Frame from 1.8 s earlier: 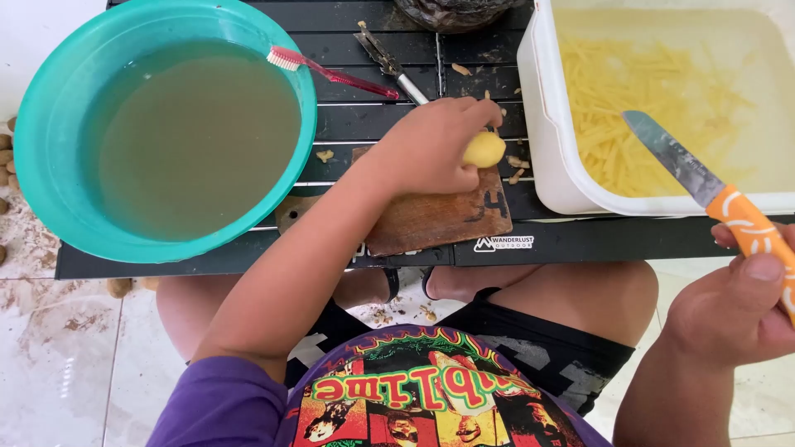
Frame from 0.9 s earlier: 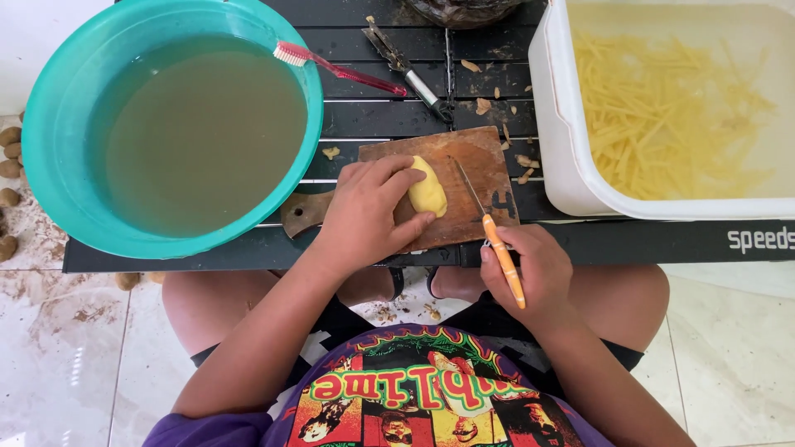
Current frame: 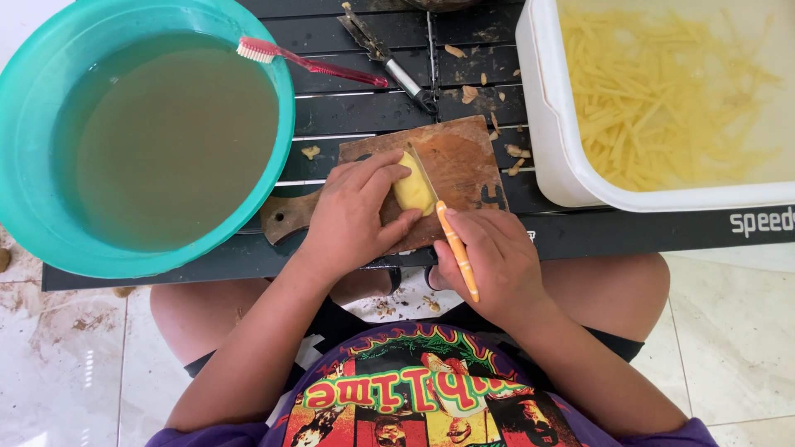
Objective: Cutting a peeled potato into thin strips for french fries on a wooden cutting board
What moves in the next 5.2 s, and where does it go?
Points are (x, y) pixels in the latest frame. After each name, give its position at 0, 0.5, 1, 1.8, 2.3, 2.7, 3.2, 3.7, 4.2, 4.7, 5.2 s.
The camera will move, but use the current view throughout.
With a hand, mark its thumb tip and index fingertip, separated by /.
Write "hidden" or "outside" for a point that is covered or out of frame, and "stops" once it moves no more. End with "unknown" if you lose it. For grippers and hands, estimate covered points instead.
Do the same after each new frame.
orange-handled knife: (442, 212) (441, 209) (438, 207) (444, 224) (440, 227) (458, 256) (496, 259) (442, 222) (435, 215) (435, 218) (430, 210)
left hand: (417, 215)/(407, 172) (420, 214)/(407, 173) (418, 212)/(407, 173) (418, 213)/(404, 174) (405, 224)/(422, 186) (408, 224)/(423, 189) (420, 223)/(415, 156) (419, 215)/(401, 166) stops
right hand: (434, 242)/(446, 208) (432, 238)/(436, 204) (434, 235)/(434, 205) (442, 251)/(438, 228) (435, 254)/(433, 227) (454, 285)/(450, 259) (495, 286)/(496, 253) (437, 252)/(441, 222) (430, 244)/(430, 217) (428, 247)/(429, 224) (421, 233)/(423, 211)

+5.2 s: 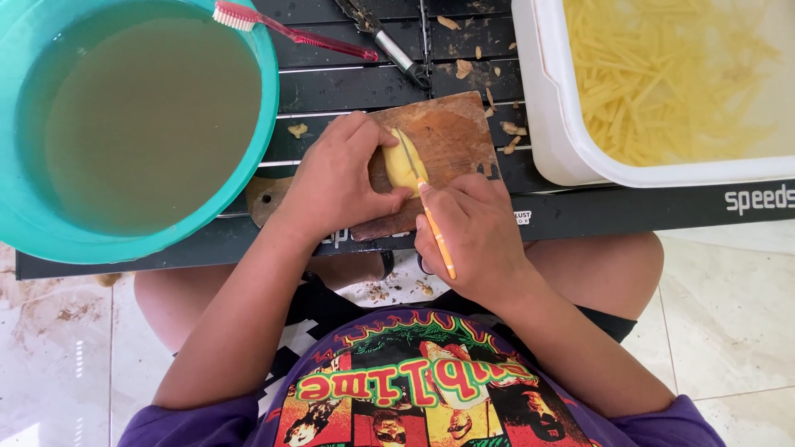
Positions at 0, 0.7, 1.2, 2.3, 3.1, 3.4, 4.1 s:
orange-handled knife: (424, 194) (435, 217) (433, 198) (450, 233) (437, 196) (435, 193) (432, 185)
peeled yellow potato: (404, 163) (408, 168) (412, 169) (414, 173) (417, 166) (422, 166) (421, 159)
left hand: (402, 193)/(391, 146) (412, 201)/(396, 150) (408, 195)/(423, 162) (413, 197)/(423, 163) (410, 194)/(401, 154) (413, 193)/(405, 152) (417, 187)/(407, 147)
right hand: (414, 218)/(417, 195) (427, 257)/(435, 220) (441, 254)/(450, 202) (470, 294)/(469, 250) (456, 266)/(457, 207) (451, 265)/(454, 206) (451, 251)/(444, 193)

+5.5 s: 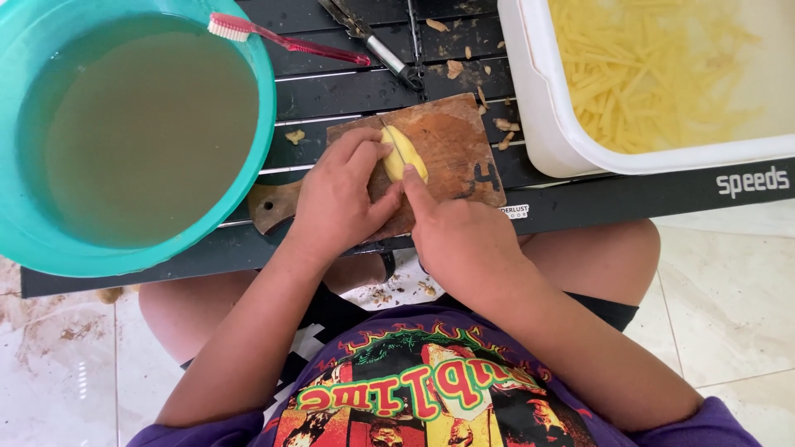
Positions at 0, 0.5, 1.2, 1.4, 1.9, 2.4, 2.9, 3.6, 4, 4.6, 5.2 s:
orange-handled knife: (400, 158) (413, 179) (427, 214) (437, 232) (448, 211) (421, 200) (414, 190) (412, 195) (418, 204) (416, 197) (408, 183)
left hand: (401, 186)/(386, 154) (401, 185)/(388, 153) (395, 189)/(404, 154) (396, 187)/(402, 156) (393, 188)/(380, 153) (395, 191)/(382, 156) (394, 189)/(384, 154) (400, 187)/(392, 156) stops
right hand: (429, 220)/(412, 172) (442, 253)/(426, 202) (449, 287)/(447, 230) (461, 304)/(456, 247) (465, 265)/(463, 216) (440, 264)/(439, 210) (426, 260)/(432, 199) (430, 251)/(422, 198) (435, 260)/(425, 210) (432, 254)/(423, 204) (426, 239)/(415, 188)

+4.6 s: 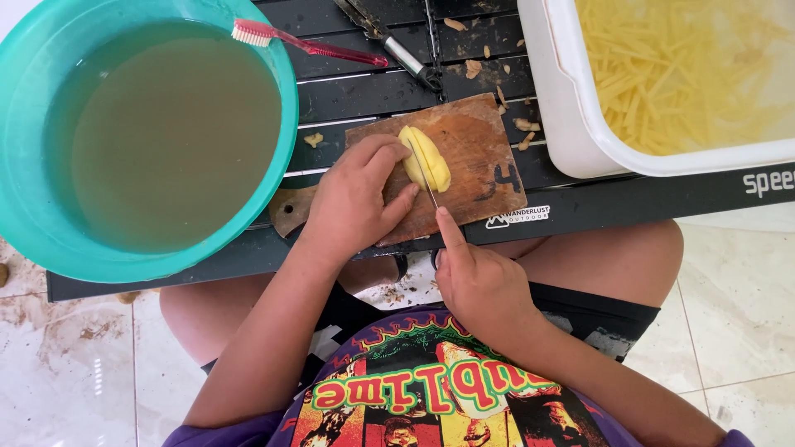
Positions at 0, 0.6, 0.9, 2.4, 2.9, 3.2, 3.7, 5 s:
orange-handled knife: (432, 197) (424, 182) (428, 194) (433, 204) (459, 191) (462, 194) (455, 201) (460, 197)
left hand: (415, 188)/(407, 156) (412, 190)/(407, 158) (413, 189)/(406, 157) (354, 175)/(319, 114) (355, 175)/(327, 115) (354, 176)/(330, 118) (365, 176)/(353, 133) (371, 170)/(373, 136)
right hand: (448, 254)/(440, 204) (442, 239)/(432, 188) (445, 256)/(434, 202) (461, 233)/(458, 208) (488, 220)/(479, 203) (490, 221)/(480, 204) (475, 238)/(472, 210) (481, 237)/(478, 201)

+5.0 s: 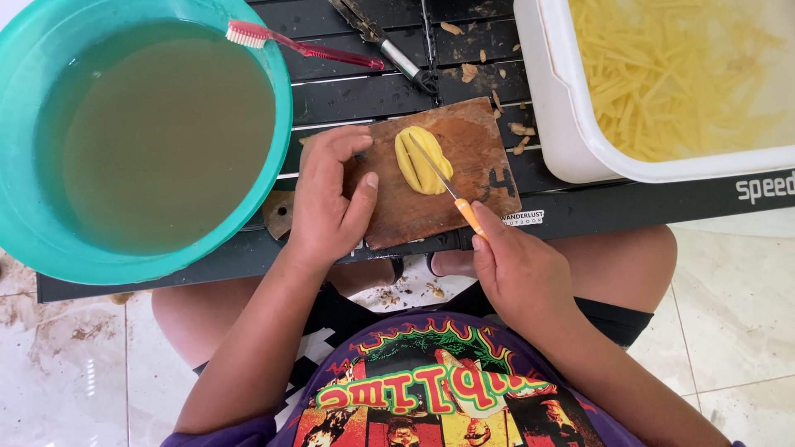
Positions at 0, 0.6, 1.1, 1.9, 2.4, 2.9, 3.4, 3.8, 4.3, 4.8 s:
orange-handled knife: (458, 201) (460, 203) (476, 201) (429, 221) (414, 218) (413, 213) (413, 224) (445, 261) (437, 234) (413, 220)
peeled yellow potato: (422, 160) (419, 162) (417, 163) (408, 173) (414, 170) stops
left hand: (371, 174)/(373, 141) (408, 200)/(406, 183) (413, 197)/(411, 182) (386, 222)/(375, 183) (394, 220)/(380, 188) (395, 225)/(386, 173) (391, 216)/(404, 194) (388, 214)/(403, 183) (384, 213)/(377, 185) (382, 213)/(376, 188)
right hand: (479, 241)/(476, 205) (481, 244)/(479, 208) (499, 243)/(493, 204) (449, 270)/(437, 215) (439, 278)/(430, 220) (434, 280)/(427, 218) (436, 290)/(428, 229) (483, 336)/(475, 274) (465, 283)/(454, 233) (441, 286)/(436, 225)

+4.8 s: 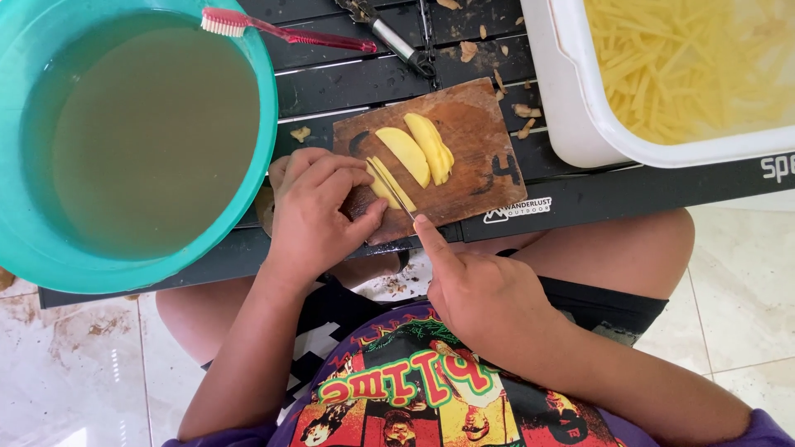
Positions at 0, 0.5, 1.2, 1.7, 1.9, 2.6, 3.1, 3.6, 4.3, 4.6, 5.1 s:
orange-handled knife: (407, 211) (409, 220) (440, 235) (414, 223) (407, 217) (419, 217) (433, 233) (424, 233) (427, 213) (417, 213) (417, 212)
left hand: (376, 205)/(368, 179) (372, 202)/(367, 175) (381, 206)/(382, 168) (381, 214)/(367, 185) (381, 215)/(364, 181) (379, 212)/(375, 159) (380, 209)/(369, 168) (379, 217)/(388, 186) (389, 216)/(384, 177) stops
right hand: (437, 279)/(431, 216) (438, 292)/(427, 230) (469, 290)/(459, 230) (446, 270)/(432, 219) (442, 276)/(430, 222) (443, 264)/(440, 207) (475, 297)/(458, 237) (454, 288)/(432, 249) (435, 249)/(430, 211) (422, 246)/(416, 215) (424, 244)/(417, 217)

